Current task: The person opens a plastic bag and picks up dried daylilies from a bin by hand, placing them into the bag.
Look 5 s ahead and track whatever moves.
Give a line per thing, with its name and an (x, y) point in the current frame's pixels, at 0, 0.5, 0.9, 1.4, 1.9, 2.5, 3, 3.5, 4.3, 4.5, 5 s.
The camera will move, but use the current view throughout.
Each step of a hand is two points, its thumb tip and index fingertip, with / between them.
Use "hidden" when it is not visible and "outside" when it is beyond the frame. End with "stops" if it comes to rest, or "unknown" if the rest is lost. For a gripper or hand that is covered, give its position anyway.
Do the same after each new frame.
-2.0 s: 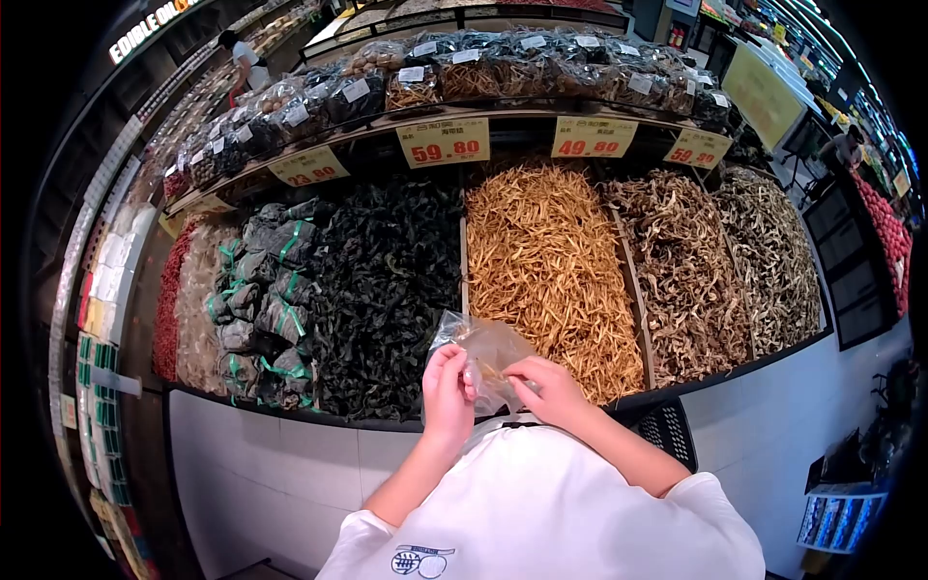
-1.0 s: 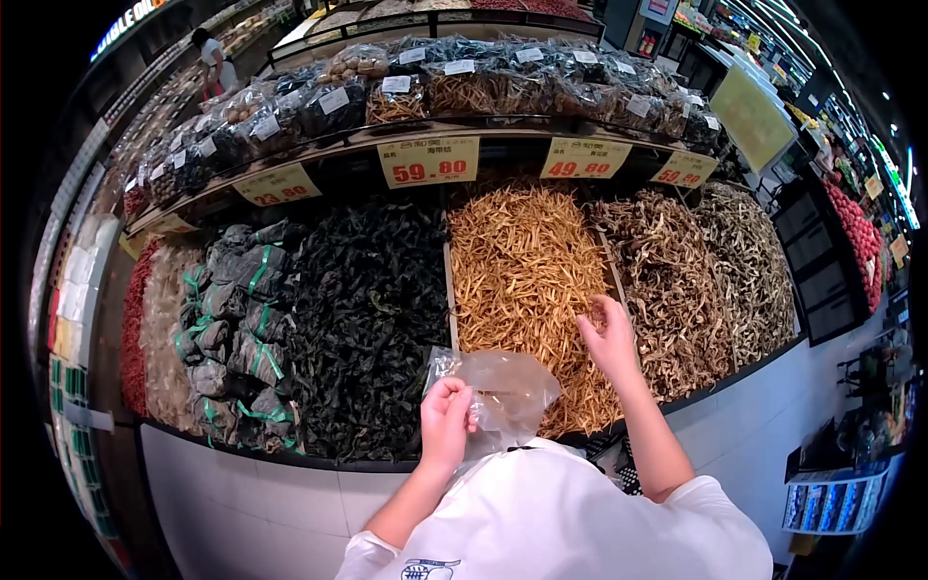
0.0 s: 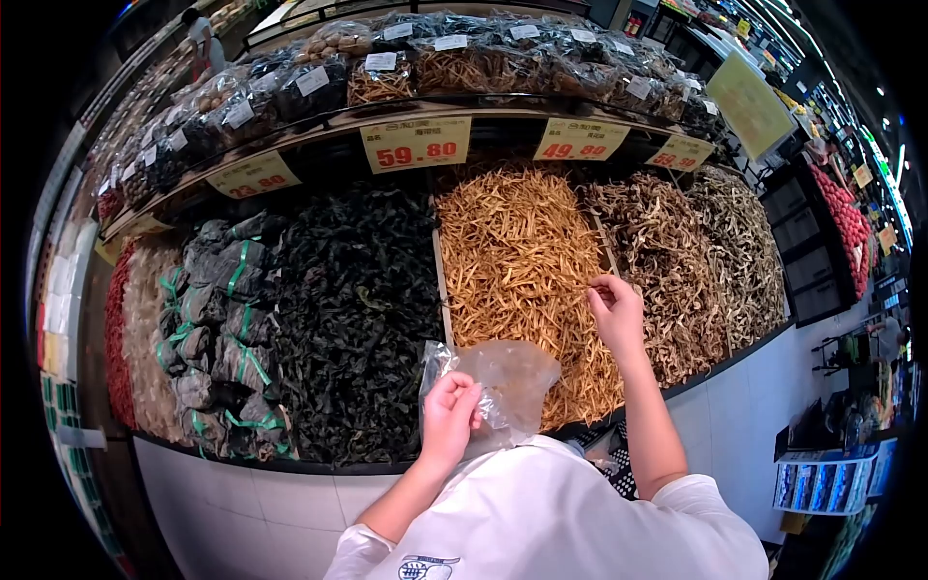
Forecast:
clear plastic bag: (493, 384) (495, 389) (480, 396) (474, 403) (481, 405) (481, 407) (480, 415) (472, 410) (485, 407) stops
pinch of dried daylilies: (589, 286) (580, 336) (492, 389) hidden hidden hidden hidden hidden hidden hidden hidden
pinch of dried daylilies: hidden hidden hidden hidden hidden hidden hidden hidden (575, 272) (583, 275) (599, 288)
left hand: (477, 385)/(474, 389) (473, 388)/(472, 393) (482, 400)/(482, 407) (495, 421)/(492, 426) (464, 411)/(462, 418) (472, 417)/(471, 425) (470, 415)/(472, 422) (461, 414)/(461, 422) (473, 410)/(475, 418) (475, 411)/(475, 418) (481, 410)/(479, 417)
right hand: (591, 292)/(594, 285) (581, 344)/(585, 335) (497, 409)/(497, 396) (473, 429)/(474, 435) (488, 431)/(483, 407) (463, 417)/(456, 419) (574, 314)/(579, 298) (560, 280)/(572, 272) (581, 278)/(582, 273) (593, 280)/(594, 275) (606, 291)/(607, 288)

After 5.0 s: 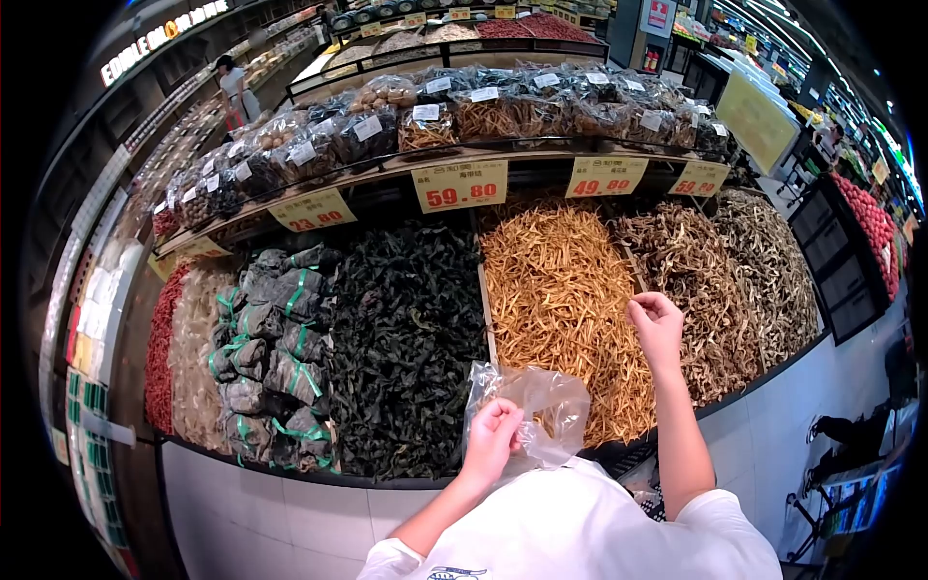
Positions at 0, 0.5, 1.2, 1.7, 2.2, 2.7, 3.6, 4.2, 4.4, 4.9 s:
pinch of dried daylilies: (626, 302) (595, 394) (533, 420) hidden hidden hidden hidden hidden hidden hidden
pinch of dried daylilies: hidden hidden hidden hidden hidden hidden (616, 306) (588, 400) (537, 423) (538, 433)
left hand: (521, 411)/(519, 418) (523, 408)/(521, 415) (530, 415)/(528, 421) (526, 421)/(523, 425) (528, 418)/(527, 424) (524, 417)/(522, 424) (528, 419)/(526, 426) (522, 415)/(522, 422) (530, 421)/(529, 428) (524, 429)/(524, 435)
right hand: (633, 303)/(633, 301) (601, 394)/(601, 390) (525, 424)/(516, 430) (515, 440)/(513, 442) (612, 343)/(615, 342) (594, 312)/(608, 299) (619, 310)/(621, 306) (597, 401)/(595, 393) (549, 429)/(546, 423) (554, 452)/(545, 438)

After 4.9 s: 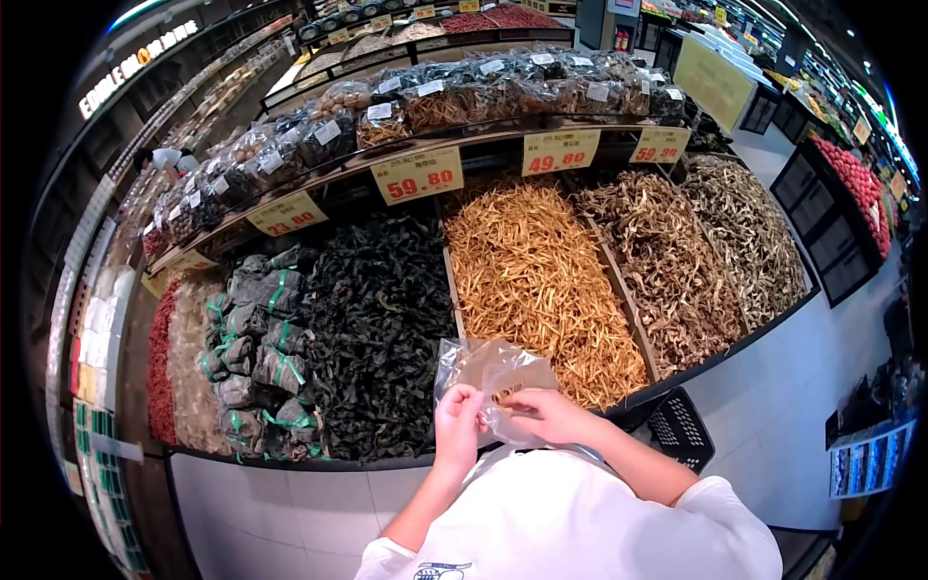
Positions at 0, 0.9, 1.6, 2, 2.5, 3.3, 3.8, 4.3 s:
clear plastic bag: (496, 386) (518, 378) (522, 365) stops
pinch of dried daylilies: hidden hidden (578, 294) (537, 359) hidden hidden hidden hidden
left hand: (479, 392)/(479, 398) (494, 384)/(497, 391) (494, 369)/(497, 377) (498, 364)/(500, 369) (504, 375)/(504, 380) (508, 373)/(508, 380) (508, 366)/(507, 373) (508, 360)/(508, 367)
right hand: (516, 417)/(506, 403) (545, 334)/(559, 310) (580, 297)/(583, 290) (556, 361)/(553, 351) (491, 388)/(484, 393) (576, 284)/(581, 261) (539, 266)/(536, 244) (559, 254)/(551, 248)

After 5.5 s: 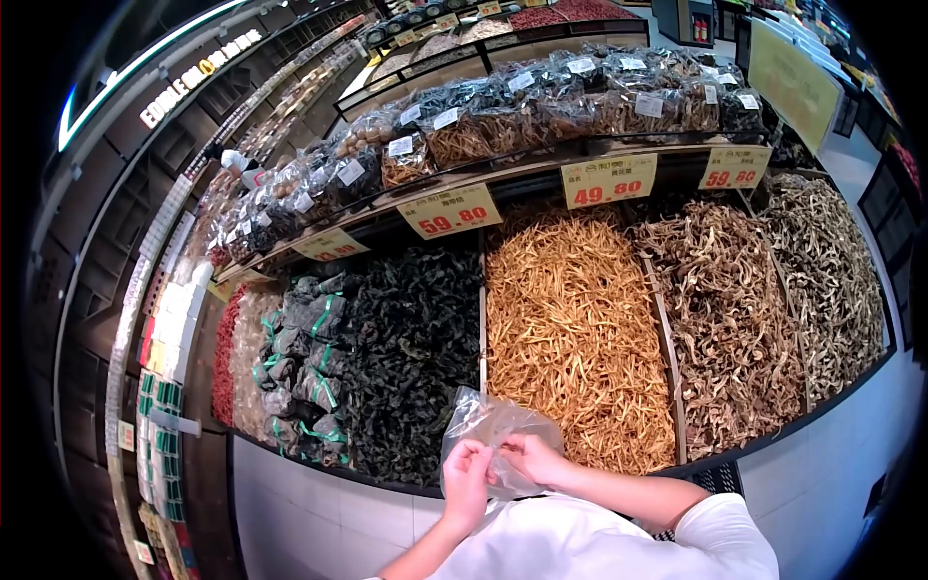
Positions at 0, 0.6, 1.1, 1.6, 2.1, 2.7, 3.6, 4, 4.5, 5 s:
clear plastic bag: (499, 438) (499, 440) (502, 442) (501, 444) (500, 445) (491, 447) (487, 459) (457, 473) (418, 521) (619, 484)
pinch of dried daylilies: hidden hidden hidden (574, 320) (567, 391) (497, 451) hidden hidden hidden hidden
left hand: (486, 448)/(485, 455) (483, 445)/(483, 451) (480, 446)/(479, 452) (479, 449)/(478, 455) (480, 447)/(479, 452) (484, 453)/(483, 460) (455, 475)/(452, 481) (405, 477)/(399, 482) (332, 498)/(330, 495) (552, 471)/(553, 460)
right hand: (498, 454)/(494, 450) (533, 468)/(522, 457) (573, 339)/(584, 314) (581, 328)/(582, 323) (572, 406)/(573, 392) (494, 462)/(489, 456) (539, 476)/(557, 451) (501, 460)/(511, 462) (530, 511)/(518, 506) (706, 451)/(702, 472)

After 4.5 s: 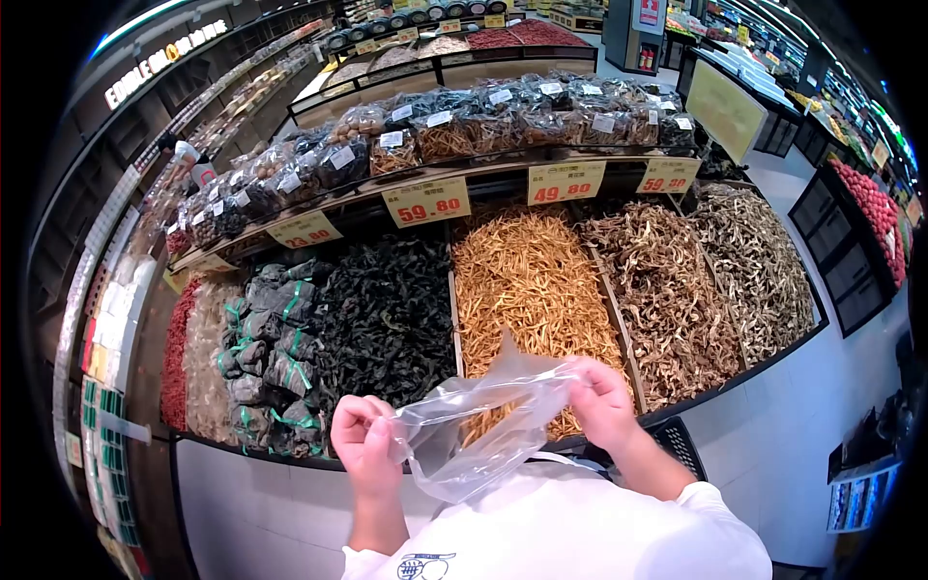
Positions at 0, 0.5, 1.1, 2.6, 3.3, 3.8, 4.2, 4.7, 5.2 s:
clear plastic bag: (478, 420) (616, 387) (590, 384) (588, 368) (599, 379) stops
pinch of dried daylilies: hidden hidden hidden (500, 296) (567, 375) (570, 387) (578, 404) (569, 379) hidden
left hand: (385, 420)/(375, 423) (559, 387)/(558, 380) (519, 393)/(514, 383) (495, 307)/(495, 303) (552, 387)/(557, 379) (552, 399)/(557, 391) (563, 425)/(570, 416) (564, 388)/(565, 381) (584, 405)/(597, 394)
right hand: (572, 386)/(560, 388) (676, 349)/(677, 367) (581, 386)/(591, 376) (607, 340)/(608, 346) (618, 344)/(609, 354) (620, 345)/(614, 359) (620, 346)/(613, 360) (617, 353)/(609, 364) (621, 355)/(614, 365)

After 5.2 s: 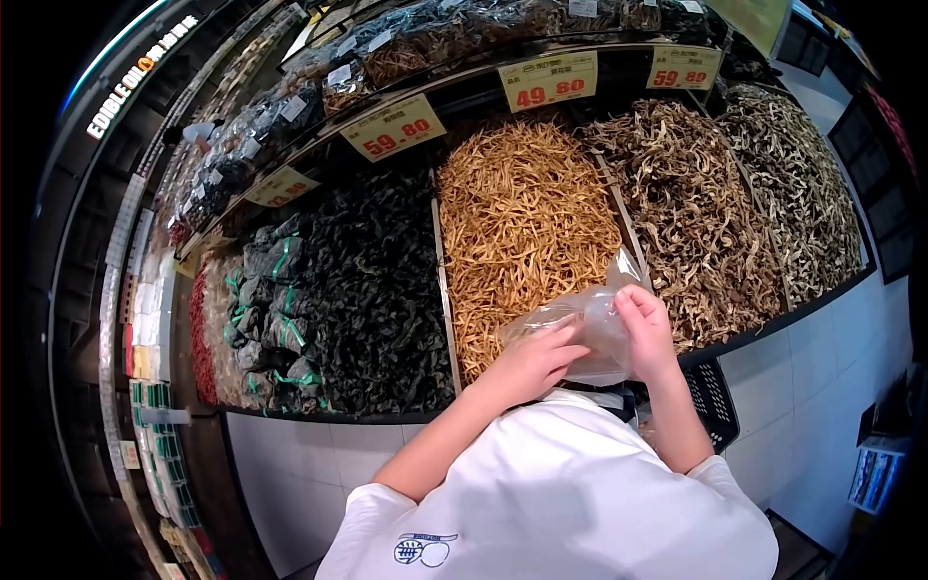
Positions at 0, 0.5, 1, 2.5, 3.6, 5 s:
clear plastic bag: (583, 333) (574, 333) (574, 329) (563, 329) (571, 330) (568, 315)
pinch of dried daylilies: hidden hidden hidden (429, 271) (559, 329) hidden
left hand: (570, 361)/(587, 347) (451, 316)/(443, 301) (439, 279)/(431, 272) (427, 272)/(425, 274) (549, 348)/(553, 334) (429, 250)/(430, 250)
right hand: (615, 299)/(607, 311) (611, 292)/(605, 306) (607, 294)/(603, 307) (603, 290)/(600, 302) (601, 293)/(595, 304) (610, 276)/(606, 287)

